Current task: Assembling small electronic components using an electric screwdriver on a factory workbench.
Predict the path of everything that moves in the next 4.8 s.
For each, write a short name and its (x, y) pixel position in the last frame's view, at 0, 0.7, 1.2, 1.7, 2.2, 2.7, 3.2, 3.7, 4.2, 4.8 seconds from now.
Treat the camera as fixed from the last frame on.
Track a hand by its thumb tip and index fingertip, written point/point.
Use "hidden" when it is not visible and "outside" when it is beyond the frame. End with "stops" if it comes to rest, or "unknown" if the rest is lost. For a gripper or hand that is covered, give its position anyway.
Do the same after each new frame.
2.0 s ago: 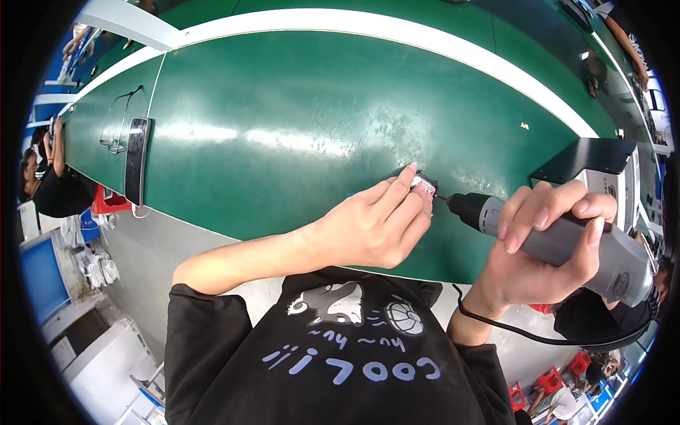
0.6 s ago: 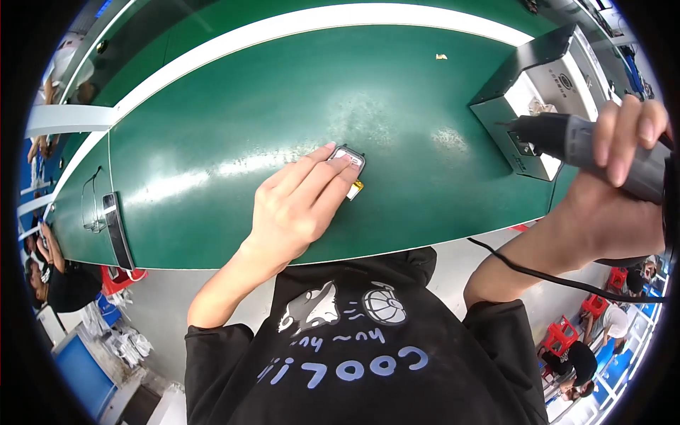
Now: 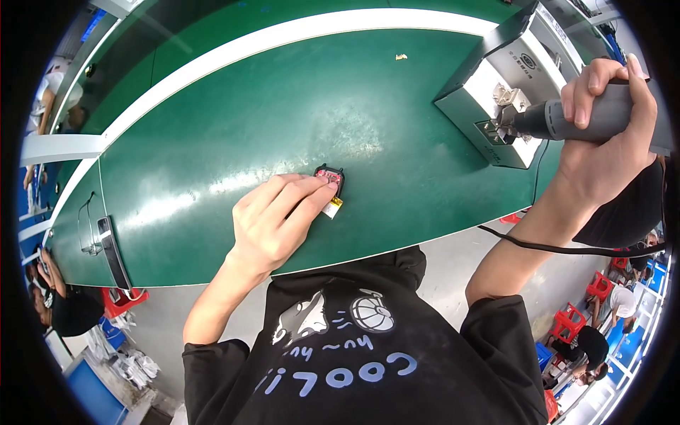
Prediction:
gray electric screwdriver: (595, 115) (607, 133) (605, 142) (619, 171) (620, 189) (602, 197) (573, 210) (559, 223) (497, 207) (428, 176)
black smartwatch case with pink circuit board: (328, 183) (265, 95) (176, 18) stops
black smartwatch case with pink circuit board: hidden hidden hidden hidden hidden (71, 179) (223, 161) (328, 167) (324, 170) (323, 170)
left hand: (315, 200)/(326, 184) (262, 103)/(271, 90) (163, 90)/(159, 73) (79, 169)/(78, 169) (97, 132)/(93, 123) (73, 176)/(69, 168) (231, 183)/(228, 153) (313, 192)/(326, 167) (315, 191)/(324, 177) (318, 192)/(319, 182)
right hand: (637, 89)/(601, 83) (639, 91)/(611, 79) (643, 103)/(628, 95) (664, 164)/(648, 137) (667, 189)/(655, 165) (658, 203)/(645, 182) (651, 229)/(631, 190) (642, 230)/(625, 201) (600, 198)/(566, 154) (500, 162)/(457, 125)

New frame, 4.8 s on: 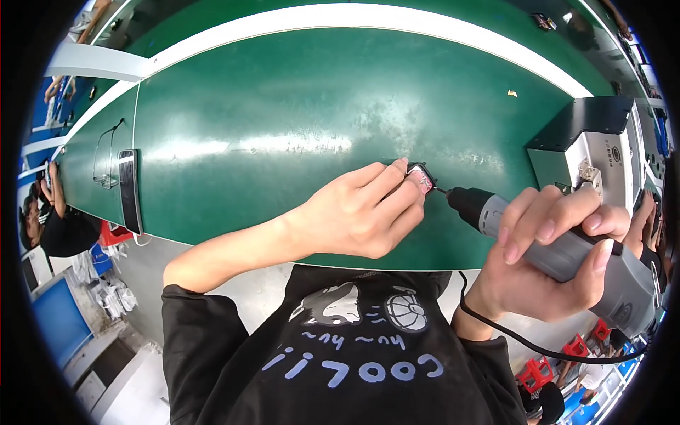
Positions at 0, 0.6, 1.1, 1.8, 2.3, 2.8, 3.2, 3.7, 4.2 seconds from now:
gray electric screwdriver: (558, 246) (549, 239) (538, 232) (626, 254) (639, 233) (635, 220) (637, 238) (660, 265) (663, 259)
black smartwatch case with pink circuit board: (419, 180) (418, 180) (421, 180) (413, 184) (386, 128) (375, 112) (366, 93) outside outside
left hand: (402, 197)/(409, 189) (400, 198)/(411, 190) (398, 201)/(410, 191) (394, 185)/(413, 178) (386, 131)/(395, 119) (373, 115)/(384, 103) (362, 92)/(370, 81) (309, 3)/outside (313, 6)/outside
right hand: (604, 259)/(592, 222) (595, 243)/(579, 211) (586, 245)/(572, 211) unknown

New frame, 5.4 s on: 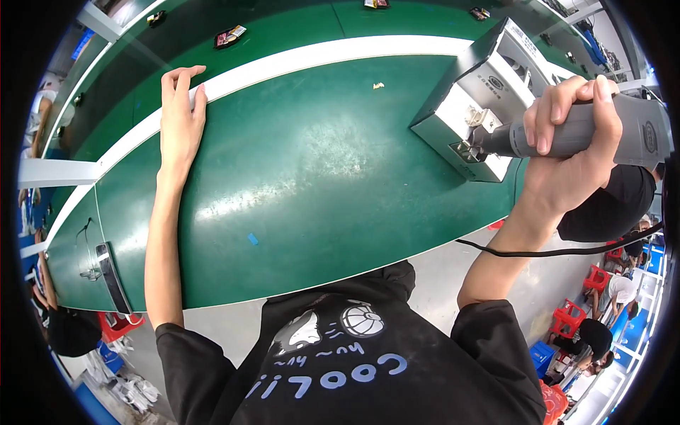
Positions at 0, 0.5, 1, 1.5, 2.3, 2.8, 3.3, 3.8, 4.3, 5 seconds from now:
gray electric screwdriver: (579, 131) (577, 199) (550, 238) (516, 214) (509, 205) (505, 206) (509, 208) (509, 202) (512, 206) (516, 211)
black smartwatch case with pink circuit board: hidden hidden hidden hidden hidden hidden (83, 158) (83, 158) (65, 210) (300, 188)
left hand: (201, 86)/(203, 68) (381, 183)/(389, 170) (399, 189)/(408, 183) (428, 148)/(444, 149) (503, 46)/(501, 37) (184, 107)/(178, 85) (97, 216)/(90, 214) (92, 163)/(86, 152) (69, 211)/(58, 210) (295, 213)/(291, 164)
right hand: (603, 94)/(580, 97) (618, 178)/(601, 165) (589, 236)/(578, 225) (550, 206)/(542, 204) (542, 195)/(531, 195) (542, 194)/(531, 195) (545, 196)/(533, 199) (545, 191)/(534, 196) (549, 195)/(534, 200) (559, 194)/(543, 204)

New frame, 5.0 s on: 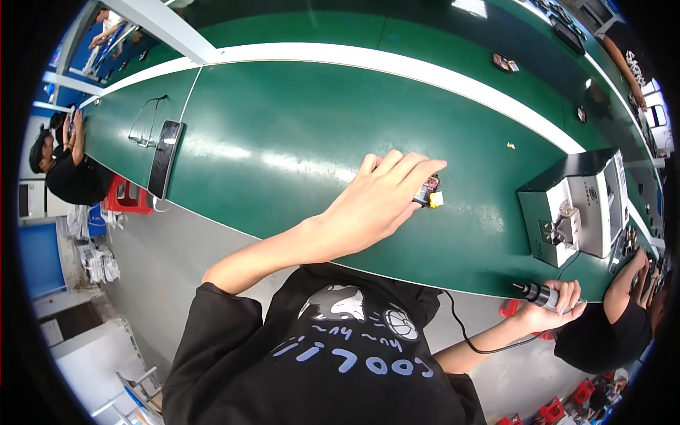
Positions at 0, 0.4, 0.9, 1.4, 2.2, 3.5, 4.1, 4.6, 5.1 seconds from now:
gray electric screwdriver: (550, 300) (567, 326) (575, 303) (540, 220) (533, 203) (626, 258) (618, 263) (605, 282) hidden
black smartwatch case with pink circuit board: (428, 189) (438, 199) (436, 190) (436, 191) (436, 191) (431, 169) (422, 113) (381, 26) (381, 26)
left hand: (414, 206)/(440, 168) (423, 201)/(438, 192) (423, 200)/(431, 193) (421, 203)/(427, 196) (418, 207)/(427, 201) (422, 169)/(429, 161) (418, 111)/(418, 100) (296, 78)/(291, 61) (176, 56)/(161, 50)
right hand: (586, 303)/(571, 305) (601, 341)/(588, 338) (614, 333)/(616, 308) (591, 221)/(567, 195) (566, 187)/(547, 177) (660, 244)/(641, 239) (643, 238)/(629, 233) (634, 273)/(629, 265) (651, 305)/(641, 287)

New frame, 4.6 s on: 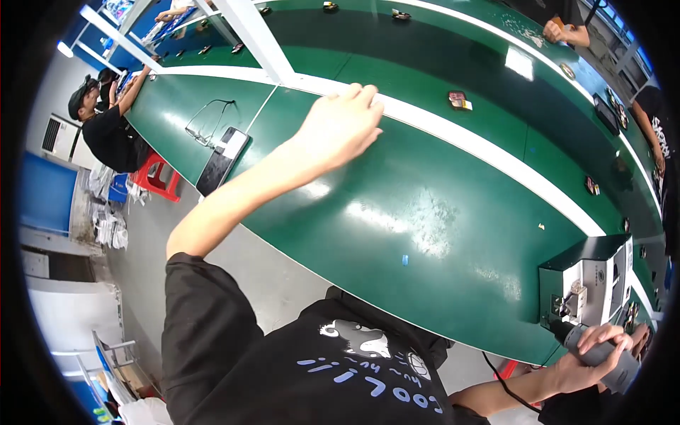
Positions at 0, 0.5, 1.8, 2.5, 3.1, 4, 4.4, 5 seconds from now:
gray electric screwdriver: (595, 352) hidden (568, 389) (565, 314) (546, 299) (539, 293) (538, 296) (533, 293)
black smartwatch case with pink circuit board: (238, 48) (238, 48) (451, 259) (462, 265) stops
left hand: (372, 130)/(372, 113) (246, 63)/(231, 52) (434, 271)/(449, 256) (439, 270)/(458, 264) (443, 270)/(455, 267) stops

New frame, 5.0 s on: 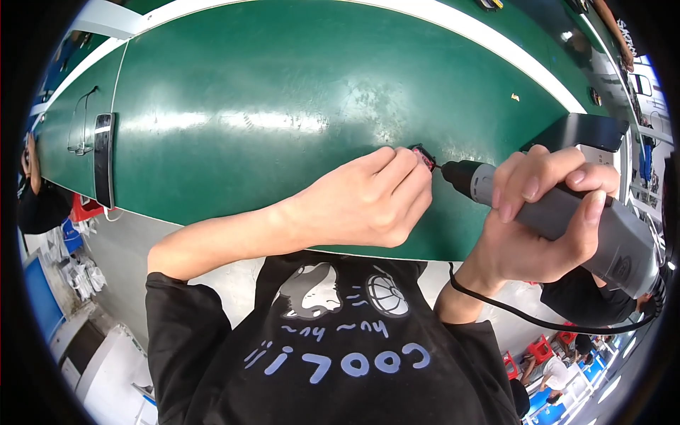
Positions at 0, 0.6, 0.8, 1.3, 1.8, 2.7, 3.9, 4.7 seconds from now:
gray electric screwdriver: (555, 210) (557, 262) (552, 270) (550, 271) (548, 268) (547, 268) (552, 250) (548, 234)
black smartwatch case with pink circuit board: (421, 159) (420, 162) (418, 177) (411, 171) (411, 172) (416, 173) (421, 164) (423, 163)
left hand: (397, 180)/(409, 171) (418, 189)/(423, 164) (426, 194)/(437, 166) (420, 186)/(428, 176) (418, 182)/(425, 177) (417, 197)/(429, 166) (398, 179)/(409, 171) (407, 176)/(407, 173)
right hand: (602, 210)/(580, 180) (614, 308)/(603, 255) (610, 331)/(606, 283) (606, 334)/(601, 288) (606, 330)/(599, 281) (604, 321)/(602, 275) (603, 288)/(592, 245) (602, 262)/(587, 218)

